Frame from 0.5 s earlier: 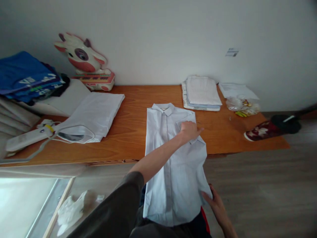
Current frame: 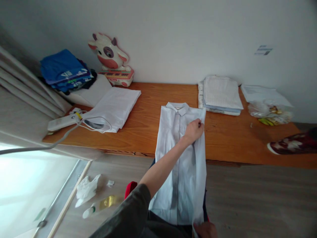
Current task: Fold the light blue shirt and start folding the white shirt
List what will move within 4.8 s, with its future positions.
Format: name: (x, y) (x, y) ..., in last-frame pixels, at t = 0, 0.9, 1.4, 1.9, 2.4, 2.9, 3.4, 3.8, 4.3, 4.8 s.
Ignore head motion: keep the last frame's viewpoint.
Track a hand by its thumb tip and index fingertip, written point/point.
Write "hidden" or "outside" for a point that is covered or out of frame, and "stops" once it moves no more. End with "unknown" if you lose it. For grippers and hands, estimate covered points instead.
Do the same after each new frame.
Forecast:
left hand: (202, 124)/(202, 125) (188, 125)/(188, 115) (184, 120)/(187, 113) (184, 121)/(187, 113) (184, 120)/(190, 113) (189, 149)/(191, 137) (188, 149)/(191, 137) (188, 149)/(191, 137) (191, 151)/(193, 140) (189, 151)/(190, 142)

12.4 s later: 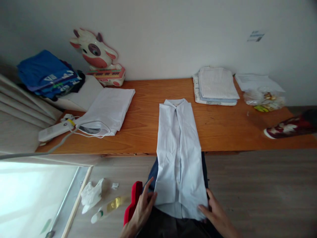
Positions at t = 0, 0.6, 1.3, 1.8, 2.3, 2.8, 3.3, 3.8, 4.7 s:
light blue collared shirt: (179, 159) (180, 158) (181, 160) (182, 156) (183, 125) (179, 127) stops
right hand: (200, 201)/(198, 186) (215, 207)/(199, 197) (209, 201)/(200, 195) (213, 190)/(204, 185) (197, 107)/(196, 106) (191, 111)/(191, 111) (192, 114)/(196, 106) (194, 116)/(192, 112) unknown

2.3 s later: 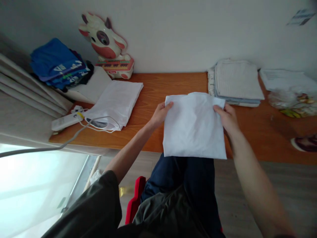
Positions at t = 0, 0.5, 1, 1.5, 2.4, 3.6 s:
light blue collared shirt: (194, 127) (189, 128) stops
left hand: (174, 104)/(175, 109) (169, 107)/(172, 103) (170, 111)/(171, 103) (172, 117)/(177, 112) (169, 112)/(167, 101) (197, 109)/(199, 102)
right hand: (213, 108)/(211, 107) (203, 112)/(204, 111) (205, 114)/(209, 106) (207, 118)/(205, 112) unknown

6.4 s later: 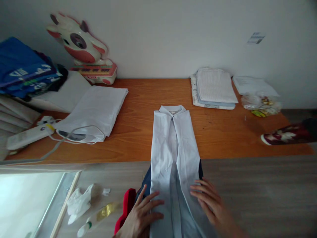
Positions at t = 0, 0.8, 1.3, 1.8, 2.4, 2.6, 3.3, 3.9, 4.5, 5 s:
light blue collared shirt: (176, 169) (176, 170) (176, 170) (175, 171) (175, 169) (177, 169) (175, 132) (173, 137) (176, 138) (176, 145)
left hand: (152, 221)/(163, 219) (156, 194)/(153, 203) unknown
right hand: (200, 199)/(190, 193) (196, 210)/(195, 207) unknown

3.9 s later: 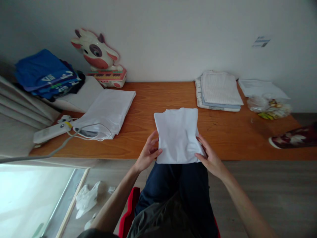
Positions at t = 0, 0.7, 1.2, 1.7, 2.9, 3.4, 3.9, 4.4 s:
light blue collared shirt: (178, 136) (181, 138) (181, 145) (182, 144) (180, 130) (181, 131) (181, 132) (179, 134)
left hand: (163, 150)/(156, 131) (163, 147)/(166, 141) (166, 153)/(171, 152) (166, 133)/(170, 131) (182, 131)/(184, 120) (180, 145)/(181, 130) (179, 124)/(175, 113) (179, 125)/(176, 114)
right hand: (196, 154)/(201, 135) (200, 145)/(204, 130) (200, 163)/(192, 154) (200, 143)/(194, 140) (182, 131)/(181, 120) (183, 143)/(181, 130) (184, 125)/(186, 114) (184, 126)/(187, 115)

